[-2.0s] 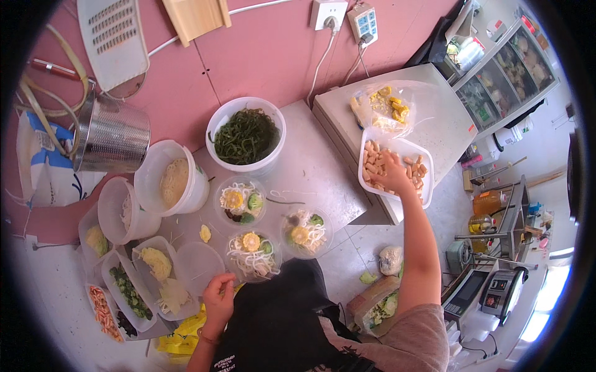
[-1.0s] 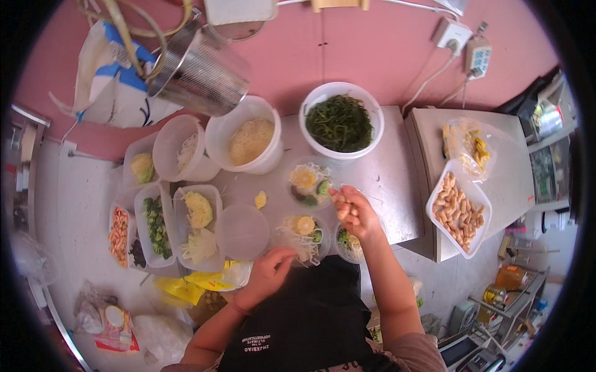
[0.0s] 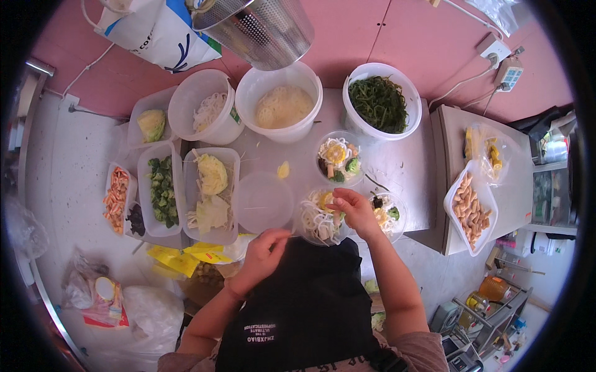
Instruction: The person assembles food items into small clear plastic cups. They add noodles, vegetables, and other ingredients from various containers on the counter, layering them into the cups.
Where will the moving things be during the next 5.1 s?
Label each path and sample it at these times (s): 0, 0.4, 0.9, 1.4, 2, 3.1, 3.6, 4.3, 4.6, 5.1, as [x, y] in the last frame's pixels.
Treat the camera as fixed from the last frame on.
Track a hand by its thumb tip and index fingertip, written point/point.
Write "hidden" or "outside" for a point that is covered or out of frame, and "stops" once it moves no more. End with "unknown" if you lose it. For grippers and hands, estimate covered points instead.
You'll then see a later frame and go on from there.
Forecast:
handful of mini sausages: [337, 204] [375, 202] hidden hidden hidden hidden hidden hidden hidden hidden
left hand: [283, 240]/[286, 234] [282, 235]/[287, 230] [288, 224]/[293, 221] [315, 226]/[318, 222] [328, 220]/[332, 216] [453, 219]/[453, 221] [455, 205]/[459, 205] [364, 222]/[370, 209] [341, 195]/[344, 184] [333, 214]/[336, 208]
right hand: [338, 200]/[335, 192] [376, 193]/[374, 192] [455, 202]/[457, 197] [454, 197]/[458, 191] [464, 225]/[469, 216] [491, 226]/[490, 224] [462, 238]/[460, 234] [451, 230]/[456, 231] [454, 233]/[457, 232] [458, 227]/[463, 219]

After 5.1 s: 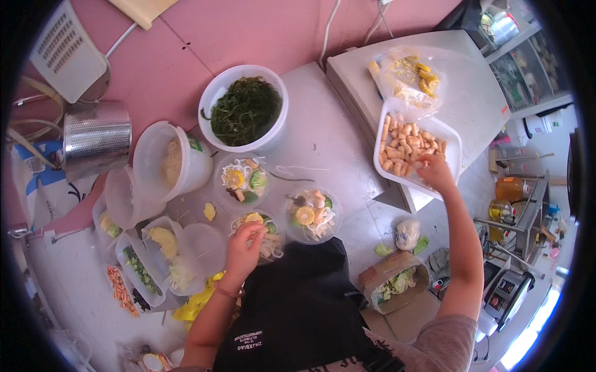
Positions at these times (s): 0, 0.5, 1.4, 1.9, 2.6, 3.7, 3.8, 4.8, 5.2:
light green broccoli floret: [258, 179] [258, 179] [258, 179] [255, 178] [245, 236] [304, 214] [307, 213] [323, 190] [329, 185]
left hand: [261, 234]/[261, 227] [241, 243]/[240, 235] [228, 259]/[226, 252] [253, 182]/[247, 171] [248, 248]/[242, 243] [266, 178]/[261, 177] [273, 165]/[268, 160] [312, 201]/[313, 197] [313, 194]/[318, 184]
right hand: [418, 172]/[420, 160] [317, 210]/[317, 200] [268, 237]/[257, 222] [304, 224]/[302, 217] [262, 245]/[262, 238] [318, 217]/[313, 211] [321, 216]/[316, 210] [325, 199]/[320, 196] [330, 197]/[325, 191]

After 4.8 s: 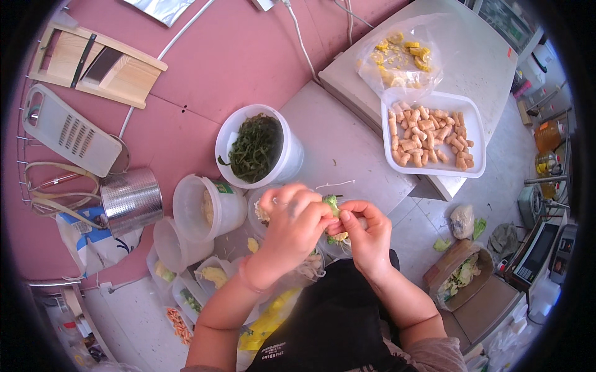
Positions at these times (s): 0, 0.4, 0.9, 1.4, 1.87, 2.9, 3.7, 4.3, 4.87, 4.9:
light green broccoli floret: [331, 206] [334, 199] [334, 190] [336, 185] [340, 179] [352, 178] [344, 181] stops
left hand: [328, 217]/[324, 214] [325, 210]/[323, 200] [324, 201]/[322, 195] [332, 194]/[330, 188] [306, 170]/[303, 167] [308, 166]/[305, 161] [340, 192]/[339, 186] [314, 169]/[314, 166] [335, 184]/[340, 174] [335, 184]/[340, 174]
right hand: [343, 213]/[338, 210] [347, 209]/[342, 205] [343, 207]/[343, 201] [346, 198]/[345, 192] [353, 189]/[352, 184] [362, 190]/[362, 182] [353, 196]/[354, 189] [358, 188]/[355, 179] [351, 190]/[347, 182] [351, 191]/[347, 183]

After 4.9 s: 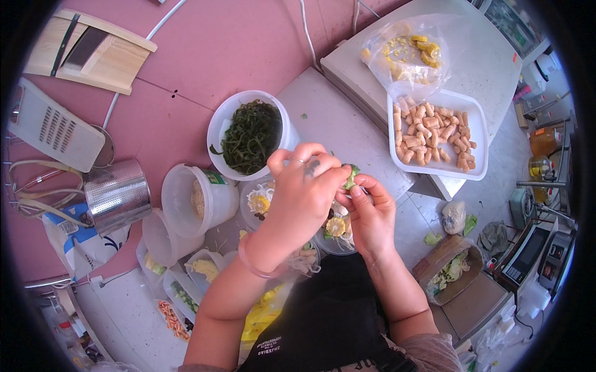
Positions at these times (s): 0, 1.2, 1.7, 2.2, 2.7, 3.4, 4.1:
light green broccoli floret: [350, 176] [345, 176] [350, 176] [358, 170] [329, 191] hidden hidden
left hand: [339, 181]/[345, 171] [337, 189]/[339, 184] [344, 187]/[342, 183] [305, 151]/[304, 146] [277, 162]/[280, 157] [267, 225]/[268, 216] [273, 215]/[271, 214]
right hand: [353, 188]/[349, 179] [354, 191]/[351, 183] [358, 193]/[354, 188] [368, 182]/[368, 173] [341, 198]/[339, 191] [355, 204]/[350, 197] [332, 253]/[331, 247]

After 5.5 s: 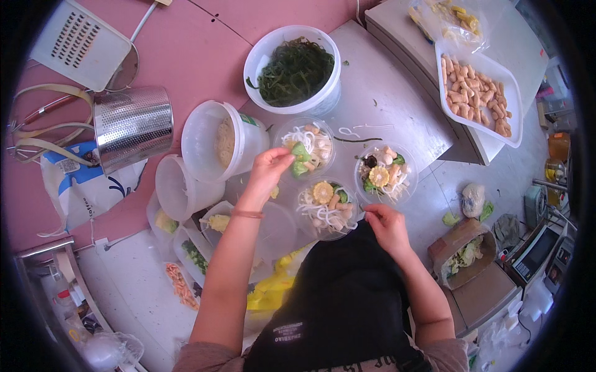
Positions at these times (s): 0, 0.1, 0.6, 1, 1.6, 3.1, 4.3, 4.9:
dark green broccoli floret: [299, 152] [314, 152] stops
small broccoli floret: [342, 196] [342, 196] [342, 196] [342, 197] [321, 197] [340, 204] stops
left hand: [290, 158]/[291, 154] [296, 162]/[293, 156] [340, 201]/[336, 196] [334, 199]/[333, 197] [305, 192]/[301, 199] [313, 218]/[308, 219] [327, 215]/[323, 214] [333, 210]/[330, 210]
right hand: [368, 216]/[368, 210] [367, 221]/[366, 216] [361, 225]/[360, 220] [362, 223]/[361, 218] [363, 220]/[362, 214] [511, 126]/[511, 124] [497, 105]/[492, 100] [469, 83]/[461, 69]

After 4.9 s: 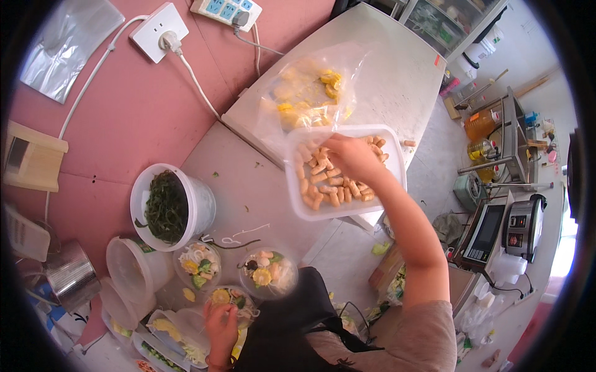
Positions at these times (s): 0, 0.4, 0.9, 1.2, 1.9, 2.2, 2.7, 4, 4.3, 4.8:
white plastic tray of mini sausages: [345, 172] [342, 170] [368, 175] [368, 175] [368, 175] [368, 175] [368, 175] hidden hidden hidden
single mini sausage: [409, 143] [409, 143] [409, 143] [409, 143] [409, 143] [354, 195] hidden hidden hidden hidden
left hand: [234, 310]/[232, 310] [231, 310]/[229, 311] [276, 313]/[269, 317] [346, 301]/[357, 278] [354, 211]/[352, 210] [357, 200]/[355, 200] [378, 244]/[372, 244] [250, 358]/[246, 357] [233, 368]/[231, 366] outside
right hand: [334, 157]/[323, 146] [398, 146]/[392, 136] [414, 249]/[407, 255] [382, 283]/[376, 288] [381, 251]/[376, 255] [392, 247]/[387, 250] [386, 246]/[382, 251] [236, 253]/[240, 252] [191, 328]/[194, 333] [172, 357]/[177, 362]

